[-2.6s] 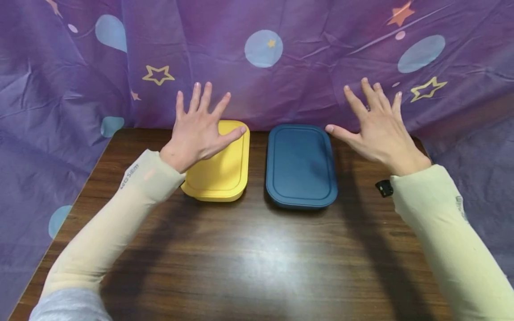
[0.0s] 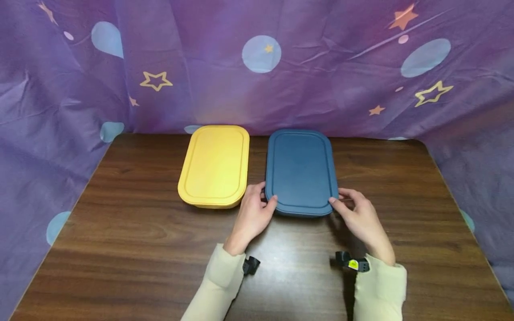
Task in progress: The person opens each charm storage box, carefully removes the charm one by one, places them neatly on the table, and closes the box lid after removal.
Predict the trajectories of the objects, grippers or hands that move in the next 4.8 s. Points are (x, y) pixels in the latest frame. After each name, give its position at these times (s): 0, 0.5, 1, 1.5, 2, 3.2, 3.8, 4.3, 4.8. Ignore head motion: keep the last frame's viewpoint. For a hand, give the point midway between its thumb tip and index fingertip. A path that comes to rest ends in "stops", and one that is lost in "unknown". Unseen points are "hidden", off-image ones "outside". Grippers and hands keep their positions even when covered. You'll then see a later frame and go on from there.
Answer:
blue box lid: (301, 171) (301, 171) (303, 170) (304, 168) (306, 163) (307, 155) (323, 158) (376, 162) (405, 171)
right hand: (339, 193) (339, 192) (341, 190) (344, 187) (344, 184) (347, 177) (367, 178) (422, 186) (451, 196)

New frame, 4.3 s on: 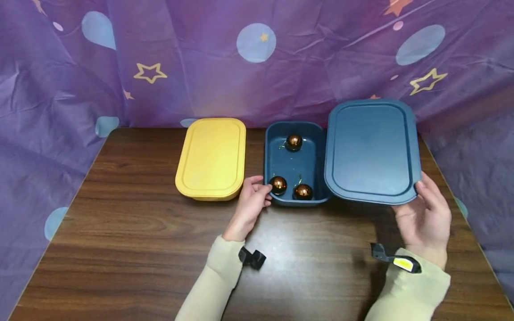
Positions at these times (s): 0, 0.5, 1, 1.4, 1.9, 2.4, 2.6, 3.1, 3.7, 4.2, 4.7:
blue box lid: (372, 152) (400, 160) (413, 163) (423, 166) (411, 165) (396, 163) (385, 157) (371, 160) (374, 169) (375, 172) (373, 173)
right hand: (416, 174) (445, 183) unknown

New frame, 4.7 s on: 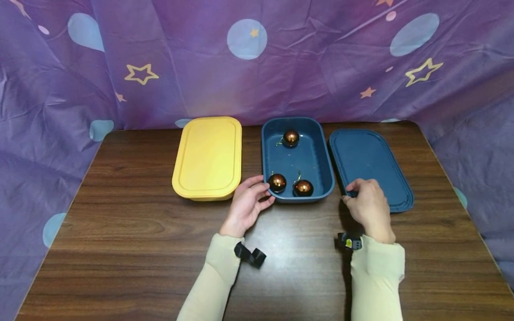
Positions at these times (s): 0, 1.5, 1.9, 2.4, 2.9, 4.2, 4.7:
left hand: (274, 182) (274, 181) (273, 179) (241, 166) (192, 164) (183, 170) (187, 172)
right hand: (352, 194) (349, 194) (353, 188) (360, 165) (338, 157) (240, 173) (241, 176)

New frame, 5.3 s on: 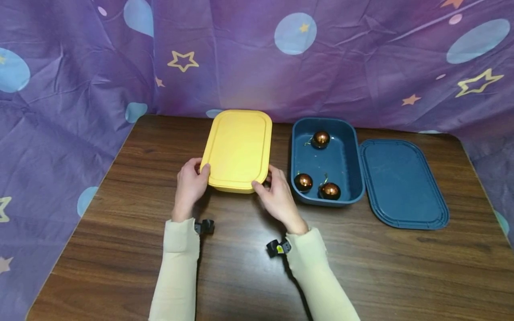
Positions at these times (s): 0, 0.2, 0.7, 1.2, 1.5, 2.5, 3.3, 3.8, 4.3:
yellow box lid: (238, 148) (238, 147) (237, 144) (233, 140) (230, 138) (203, 141) (146, 142) (140, 147) (155, 144)
left hand: (215, 162) (214, 161) (213, 158) (208, 155) (204, 153) (180, 155) (128, 157) (138, 152) (159, 149)

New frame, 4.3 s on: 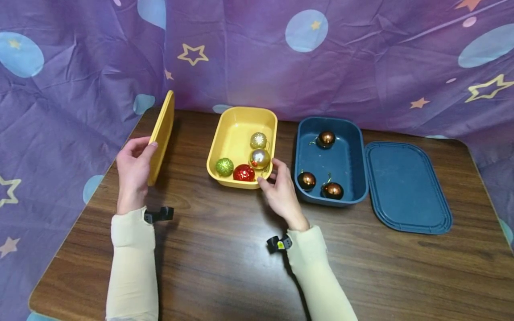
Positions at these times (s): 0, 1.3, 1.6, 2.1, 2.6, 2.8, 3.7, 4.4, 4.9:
yellow box lid: (161, 136) (171, 147) stops
left hand: (166, 141) (197, 169) (199, 171) (201, 166) (201, 165) (202, 165) (212, 150) (221, 153) (221, 153)

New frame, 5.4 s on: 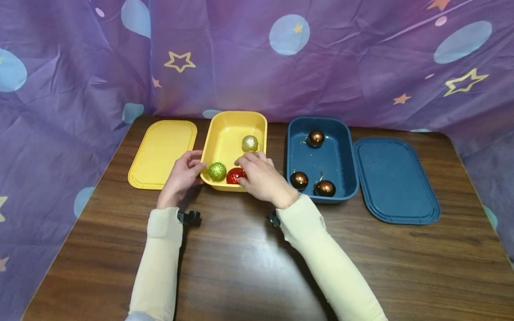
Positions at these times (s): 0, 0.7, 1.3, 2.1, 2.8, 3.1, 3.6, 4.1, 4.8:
red ball ornament: (236, 177) (236, 177) (235, 178) (235, 173) (239, 160) (240, 156) (246, 157) (249, 168) (243, 187)
right hand: (245, 171) (244, 172) (244, 176) (239, 170) (244, 156) (247, 156) (254, 155) (258, 169) (252, 188)

